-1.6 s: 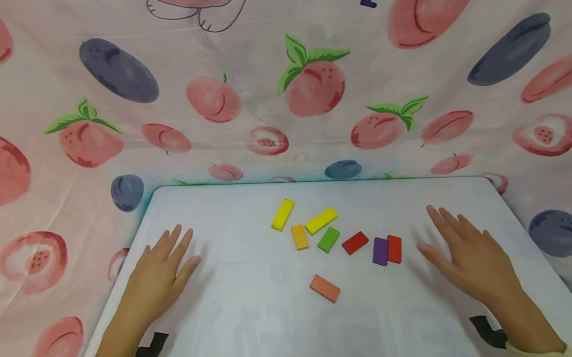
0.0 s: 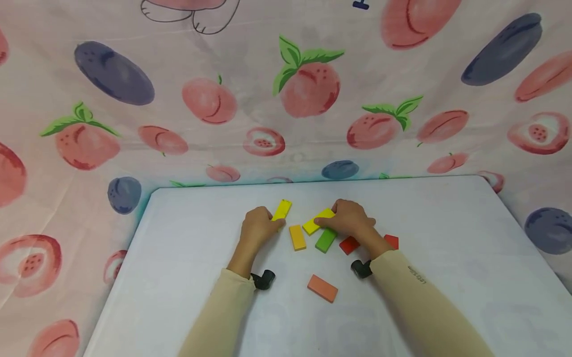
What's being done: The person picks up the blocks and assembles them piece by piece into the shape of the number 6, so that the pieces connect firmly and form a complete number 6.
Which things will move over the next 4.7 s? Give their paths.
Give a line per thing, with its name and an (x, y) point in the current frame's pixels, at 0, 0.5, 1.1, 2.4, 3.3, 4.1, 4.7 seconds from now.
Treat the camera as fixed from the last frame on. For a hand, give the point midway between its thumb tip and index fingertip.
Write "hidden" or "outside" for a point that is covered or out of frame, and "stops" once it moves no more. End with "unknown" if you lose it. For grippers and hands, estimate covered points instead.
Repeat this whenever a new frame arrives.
long yellow block: (281, 213) (277, 220) (257, 229) (250, 237) (263, 258) (261, 260) (267, 260)
long yellow block: (318, 221) (318, 222) (316, 219) (291, 216) (289, 214) (299, 206) (284, 219)
left hand: (279, 222) (275, 230) (262, 229) (255, 224) (271, 244) stops
right hand: (327, 219) (329, 221) (325, 211) (292, 206) (290, 207) (299, 198) (286, 212)

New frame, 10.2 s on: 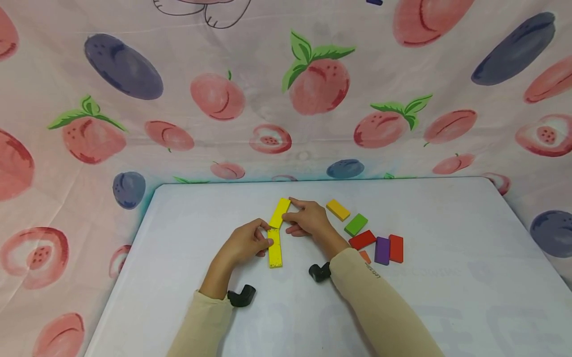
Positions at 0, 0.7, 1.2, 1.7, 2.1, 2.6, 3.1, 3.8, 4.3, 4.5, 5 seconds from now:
salmon orange block: (365, 256) (365, 256) (365, 256) (365, 256) (365, 256) (358, 258) (355, 258) (343, 257) (326, 256) (319, 257) (310, 259)
right hand: (288, 206) (289, 205) (298, 207) (324, 235) (349, 261) (357, 262) (355, 265) (343, 261) (325, 259) (318, 257) (311, 257)

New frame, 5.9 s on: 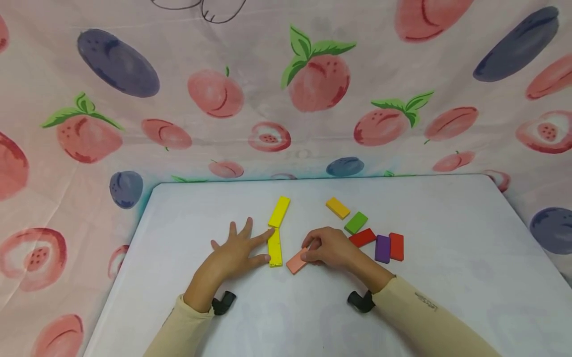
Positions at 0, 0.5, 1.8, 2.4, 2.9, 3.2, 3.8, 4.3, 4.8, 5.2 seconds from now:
right hand: (303, 253) (304, 253) (302, 255) (303, 255) (303, 255) (303, 255) (303, 256) (303, 252) (336, 232) (358, 235)

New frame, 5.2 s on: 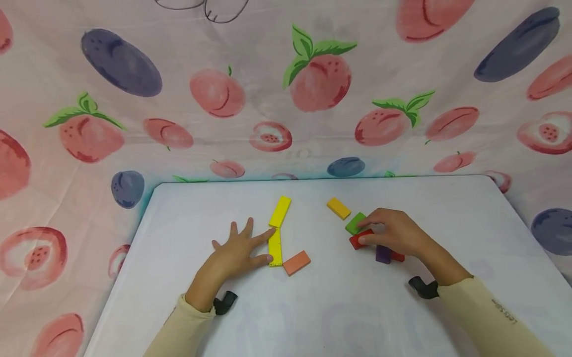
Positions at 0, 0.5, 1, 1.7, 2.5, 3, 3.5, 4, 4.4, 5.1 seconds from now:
dark red block: (361, 239) (361, 239) (362, 241) (349, 248) (334, 260) (328, 261) stops
right hand: (359, 235) (361, 235) (360, 240) (344, 247) (328, 254) (323, 256) stops

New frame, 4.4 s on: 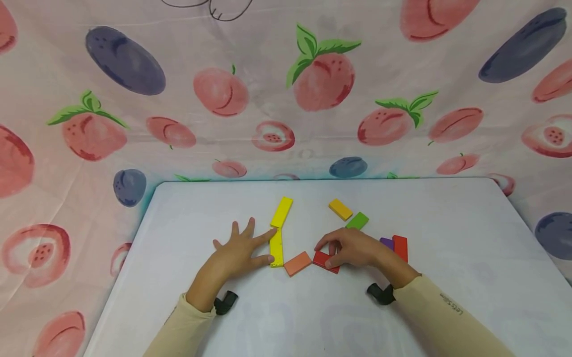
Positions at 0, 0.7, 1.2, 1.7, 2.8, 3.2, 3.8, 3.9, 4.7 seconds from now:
right hand: (322, 257) (322, 258) (322, 258) (322, 257) (350, 218) (357, 219) (358, 222) stops

